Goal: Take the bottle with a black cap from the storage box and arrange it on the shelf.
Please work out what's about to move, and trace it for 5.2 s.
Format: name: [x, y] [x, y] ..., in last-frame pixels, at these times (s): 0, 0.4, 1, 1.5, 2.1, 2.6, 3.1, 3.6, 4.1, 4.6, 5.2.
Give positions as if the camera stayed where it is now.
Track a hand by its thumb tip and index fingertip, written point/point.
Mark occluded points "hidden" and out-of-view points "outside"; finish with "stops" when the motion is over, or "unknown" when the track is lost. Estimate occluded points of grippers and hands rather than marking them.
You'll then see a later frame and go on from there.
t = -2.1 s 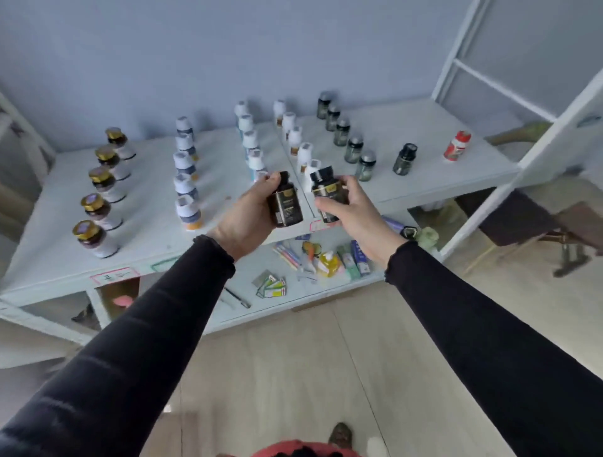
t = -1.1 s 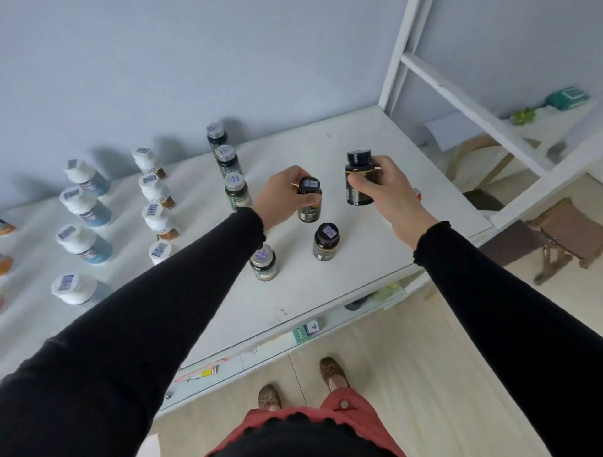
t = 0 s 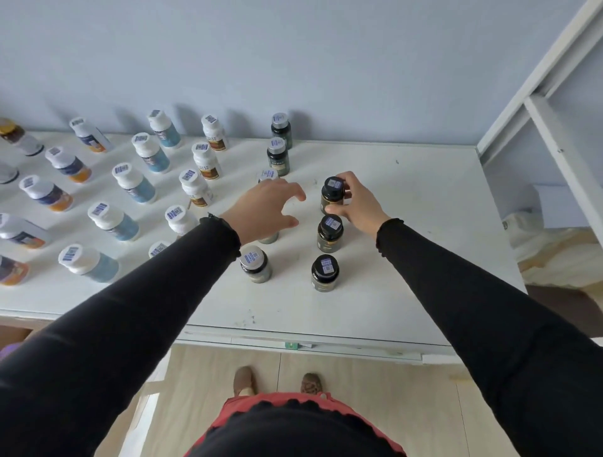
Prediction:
black-capped dark bottle: hidden hidden hidden outside outside outside outside outside [145, 255] [306, 145] [332, 163]
black-capped dark bottle: hidden hidden hidden outside outside outside outside outside [185, 289] [346, 180] [374, 153]
left hand: [298, 218]/[303, 196] [240, 211]/[241, 186] outside outside outside outside outside outside [132, 213]/[191, 226] [317, 144]/[311, 133] [340, 172]/[335, 157]
right hand: [328, 212]/[333, 187] [312, 165]/[292, 146] outside outside outside outside outside outside [194, 284]/[215, 254] [340, 176]/[359, 171] [364, 159]/[380, 152]

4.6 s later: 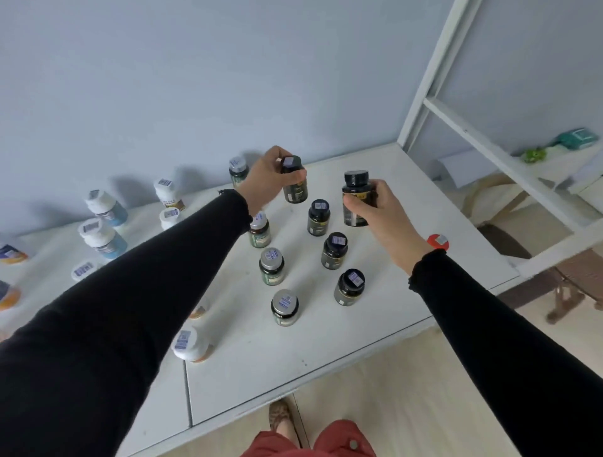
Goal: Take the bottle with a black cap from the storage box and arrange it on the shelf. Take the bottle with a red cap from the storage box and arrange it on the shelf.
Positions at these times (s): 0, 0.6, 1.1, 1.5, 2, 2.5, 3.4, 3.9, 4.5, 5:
black-capped dark bottle: [294, 179] [306, 191] stops
black-capped dark bottle: [357, 198] [347, 174] [302, 159] [294, 167] stops
left hand: [302, 176]/[292, 167] [317, 193]/[307, 182] [286, 191]/[279, 171] [278, 195]/[269, 178] [117, 279]/[84, 257] outside outside outside outside outside
right hand: [344, 197]/[354, 187] [339, 176]/[346, 167] [298, 167]/[302, 154] [301, 179]/[292, 157] [133, 236]/[111, 223] outside outside outside outside outside

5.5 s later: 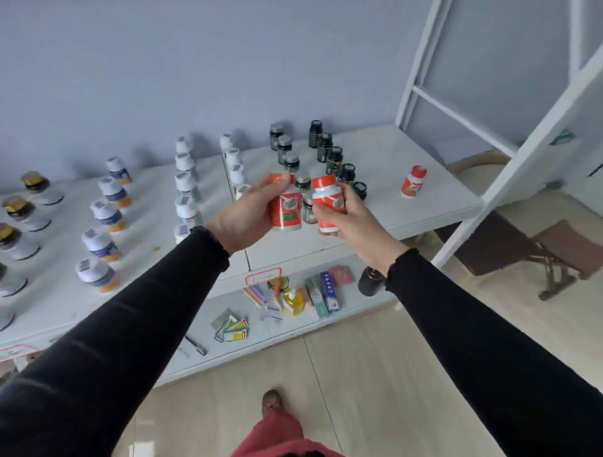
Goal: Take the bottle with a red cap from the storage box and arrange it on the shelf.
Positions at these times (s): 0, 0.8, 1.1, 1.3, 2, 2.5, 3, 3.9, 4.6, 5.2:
red-capped bottle: [285, 202] [394, 158] [397, 165] stops
red-capped bottle: [328, 204] [430, 136] [428, 140] [423, 140] [386, 150] hidden hidden hidden hidden hidden
left hand: [289, 181]/[298, 186] [401, 155]/[397, 147] [403, 165]/[401, 155] [408, 167]/[403, 157] [378, 162]/[374, 151] [324, 152]/[315, 138] [90, 360]/[64, 348] outside outside outside
right hand: [313, 208]/[320, 187] [423, 132]/[429, 127] [423, 136]/[426, 132] [418, 137]/[421, 132] [384, 153]/[382, 141] [334, 122]/[328, 116] [103, 330]/[91, 317] outside outside outside

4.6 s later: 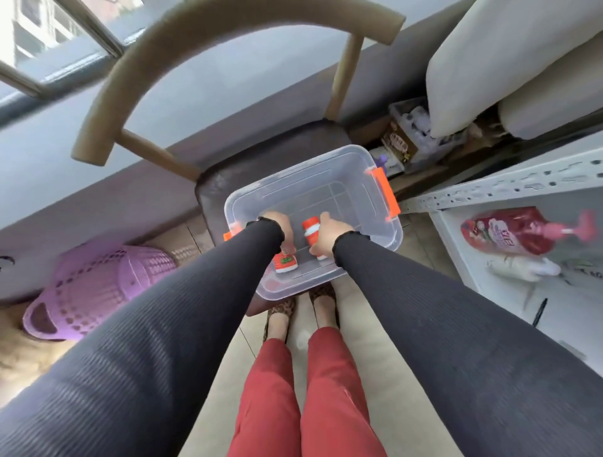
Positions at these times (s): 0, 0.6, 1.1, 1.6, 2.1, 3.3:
red-capped bottle: [284, 256] outside hidden hidden hidden outside
red-capped bottle: [315, 236] outside hidden hidden hidden outside
left hand: [295, 249]/[279, 244] outside unknown
right hand: [312, 251]/[325, 222] outside unknown

